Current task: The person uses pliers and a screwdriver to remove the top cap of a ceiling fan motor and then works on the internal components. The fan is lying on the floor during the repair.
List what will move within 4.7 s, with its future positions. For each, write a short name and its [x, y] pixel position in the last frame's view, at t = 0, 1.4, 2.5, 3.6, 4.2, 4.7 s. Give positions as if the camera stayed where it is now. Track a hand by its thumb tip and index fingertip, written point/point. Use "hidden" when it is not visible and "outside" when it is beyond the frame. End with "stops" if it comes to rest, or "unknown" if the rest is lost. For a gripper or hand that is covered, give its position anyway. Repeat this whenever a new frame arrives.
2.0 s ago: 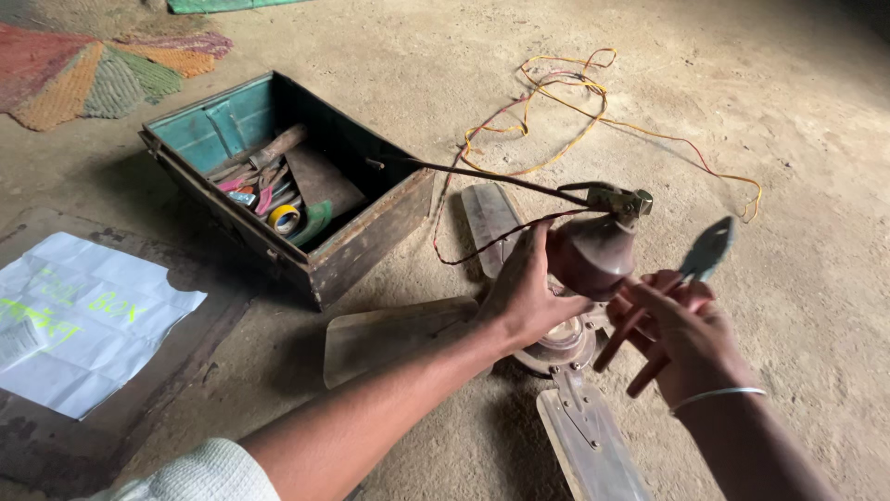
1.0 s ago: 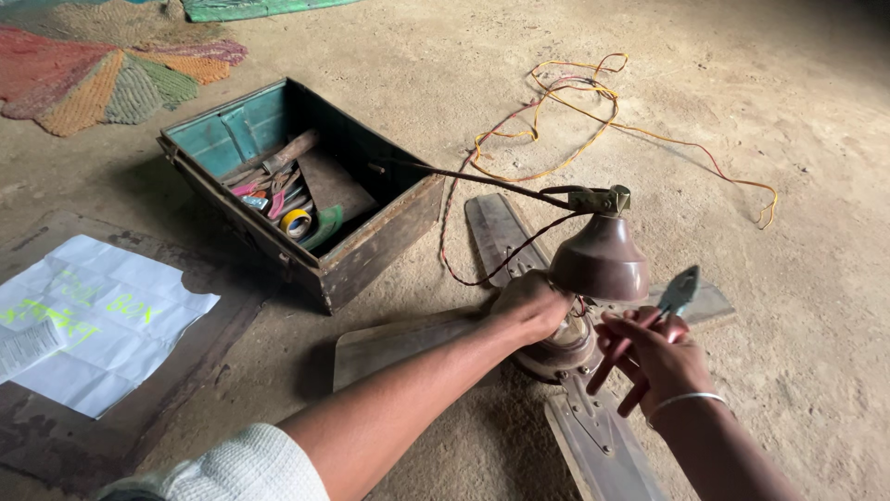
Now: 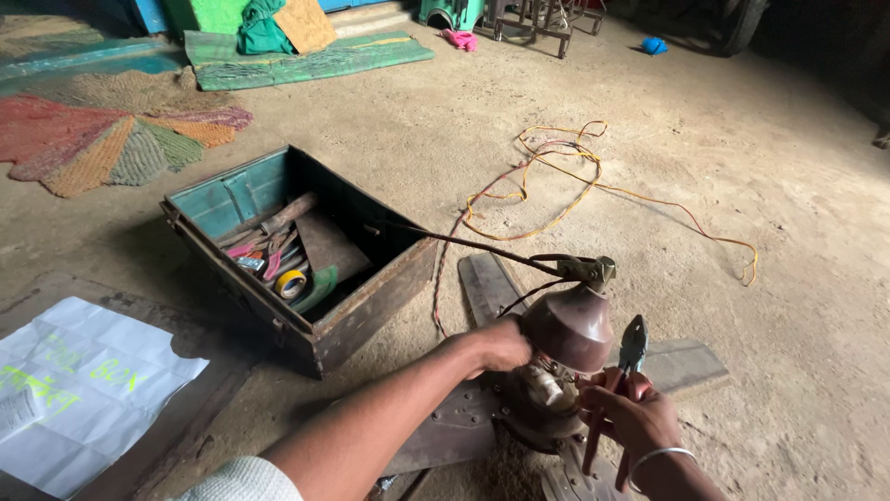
red-handled pliers: [623, 381] [618, 376] [629, 381] [624, 400] [622, 388] [626, 394]
brown ceiling fan: [548, 387] [546, 399] [555, 397] [545, 422] [547, 421] [553, 427]
left hand: [517, 360]/[518, 362] [550, 371]/[533, 367] [555, 357]/[538, 354] [548, 369]/[529, 374] [552, 392]/[549, 362] [559, 401]/[545, 379]
right hand: [587, 390]/[593, 385] [584, 382]/[592, 377] [588, 381]/[606, 383] [583, 409]/[597, 402] [585, 403]/[596, 404] [599, 404]/[599, 408]

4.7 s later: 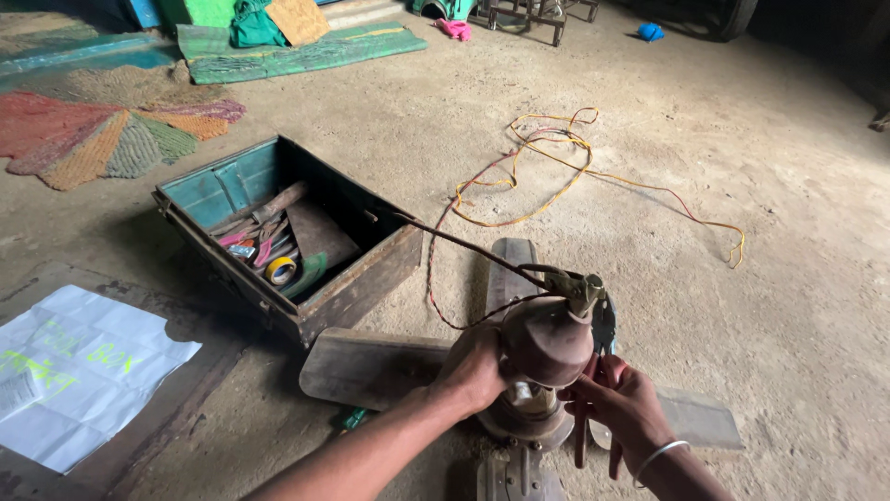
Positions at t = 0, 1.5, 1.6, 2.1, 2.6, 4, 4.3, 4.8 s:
red-handled pliers: [602, 365] [611, 396] [609, 404] [616, 424] [626, 400] [622, 393] [621, 392] [621, 399]
left hand: [533, 371]/[521, 350] [519, 356]/[522, 350] [526, 364]/[523, 362] [542, 385]/[528, 362] [545, 376]/[531, 351] [539, 386]/[526, 349] [540, 377]/[523, 331] [510, 365]/[514, 341]
right hand: [575, 375]/[577, 379] [593, 387]/[584, 403] [599, 400]/[587, 418] [597, 415]/[587, 430] [612, 401]/[591, 410] [611, 404]/[597, 418] [611, 395]/[606, 415] [614, 399]/[629, 420]

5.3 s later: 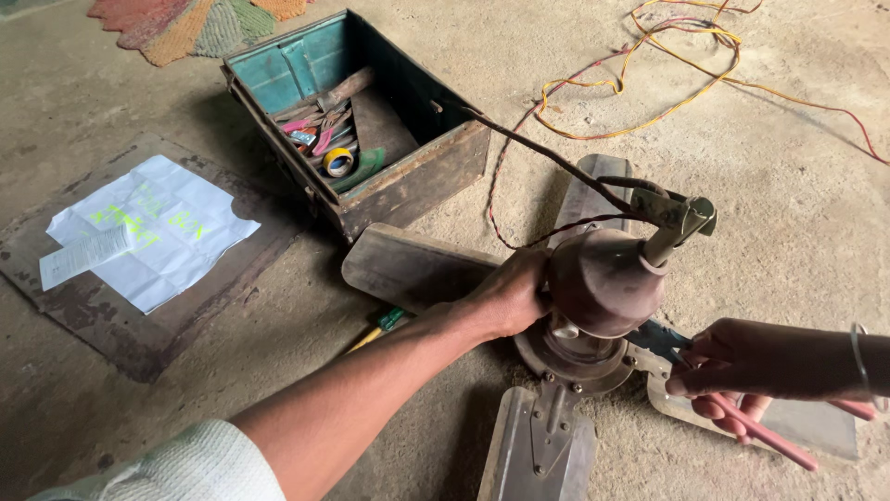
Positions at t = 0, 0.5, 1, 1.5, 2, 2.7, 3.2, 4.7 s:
red-handled pliers: [695, 365] [696, 345] [698, 349] [694, 361] [656, 325] [663, 334] stops
left hand: [558, 296]/[565, 295] [567, 304]/[572, 291] [575, 310]/[584, 289] [577, 319]/[569, 290] [581, 315]/[578, 283] [570, 316]/[567, 291] [572, 316]/[575, 304] [590, 328]/[597, 297]
right hand: [668, 381]/[704, 405] [702, 362]/[716, 355] [701, 344]/[702, 336] [695, 337]/[673, 364] [631, 309]/[627, 323] [631, 335]/[641, 333] [633, 342]/[636, 335] [636, 326]/[637, 333]

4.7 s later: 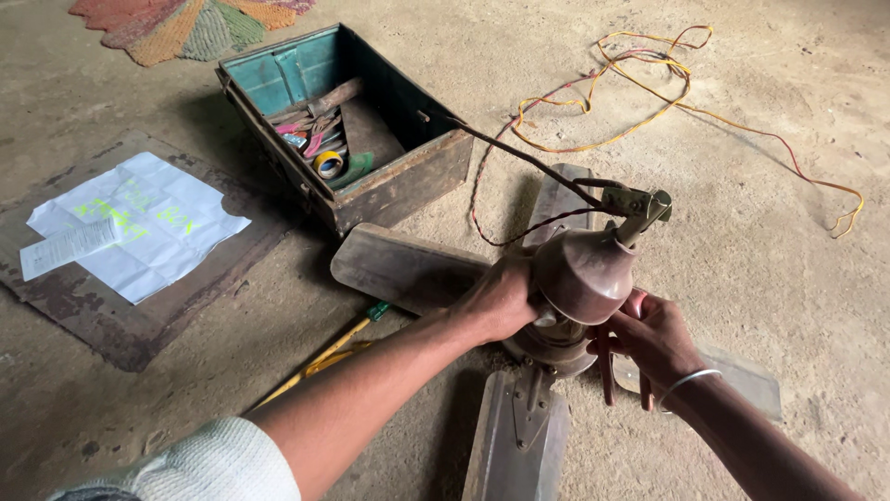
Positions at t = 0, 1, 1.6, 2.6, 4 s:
left hand: [561, 307]/[567, 280] [545, 299]/[551, 286] [532, 301]/[543, 292] [539, 307]/[548, 296] [537, 300]/[549, 295]

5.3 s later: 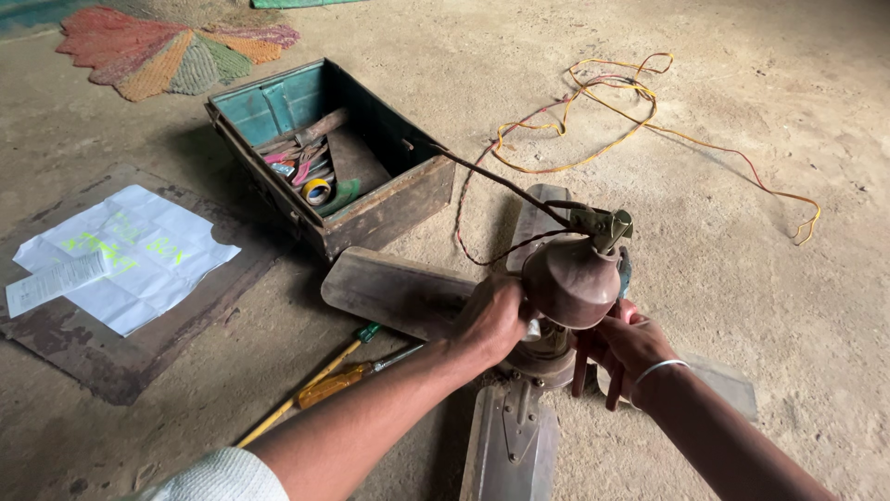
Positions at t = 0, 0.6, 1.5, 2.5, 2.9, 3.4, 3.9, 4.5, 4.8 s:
red-handled pliers: [615, 317] [617, 355] [638, 359] [651, 351] [653, 350] [650, 349] [647, 360] [650, 356] [648, 352]
left hand: [518, 304]/[524, 307] [516, 304]/[510, 283] [515, 307]/[506, 284] [552, 319]/[545, 303] [549, 327]/[542, 307] stops
right hand: [591, 313]/[591, 314] [597, 334]/[584, 359] [620, 363]/[613, 383] [629, 351]/[615, 369] [629, 347]/[614, 370] [627, 351]/[615, 379] [624, 361]/[621, 383] [629, 353]/[624, 379] [631, 350]/[621, 377]

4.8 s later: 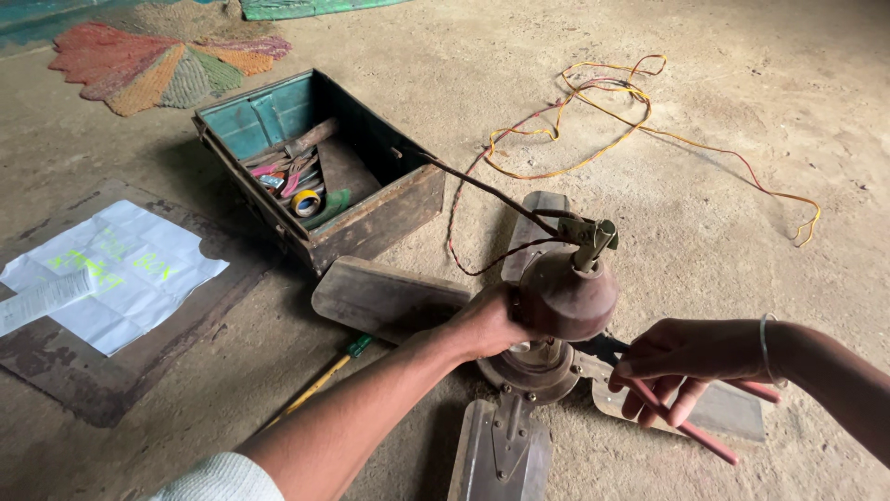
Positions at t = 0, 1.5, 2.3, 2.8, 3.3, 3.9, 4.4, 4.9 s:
red-handled pliers: [642, 366] [642, 365] [634, 363] [628, 348] [649, 333] [649, 335] [642, 322] [604, 322]
left hand: [542, 337]/[542, 319] [534, 332]/[531, 298] [521, 313]/[519, 317] [517, 319]/[521, 324] [522, 319]/[524, 322] [518, 316]/[525, 314] [523, 323]/[530, 318] [537, 333]/[536, 300]
right hand: [624, 364]/[615, 391] [623, 374]/[642, 397] [617, 371]/[646, 393] [633, 364]/[632, 352] [631, 335]/[644, 306] [626, 349]/[646, 321] [607, 321]/[607, 340] [574, 328]/[578, 344]

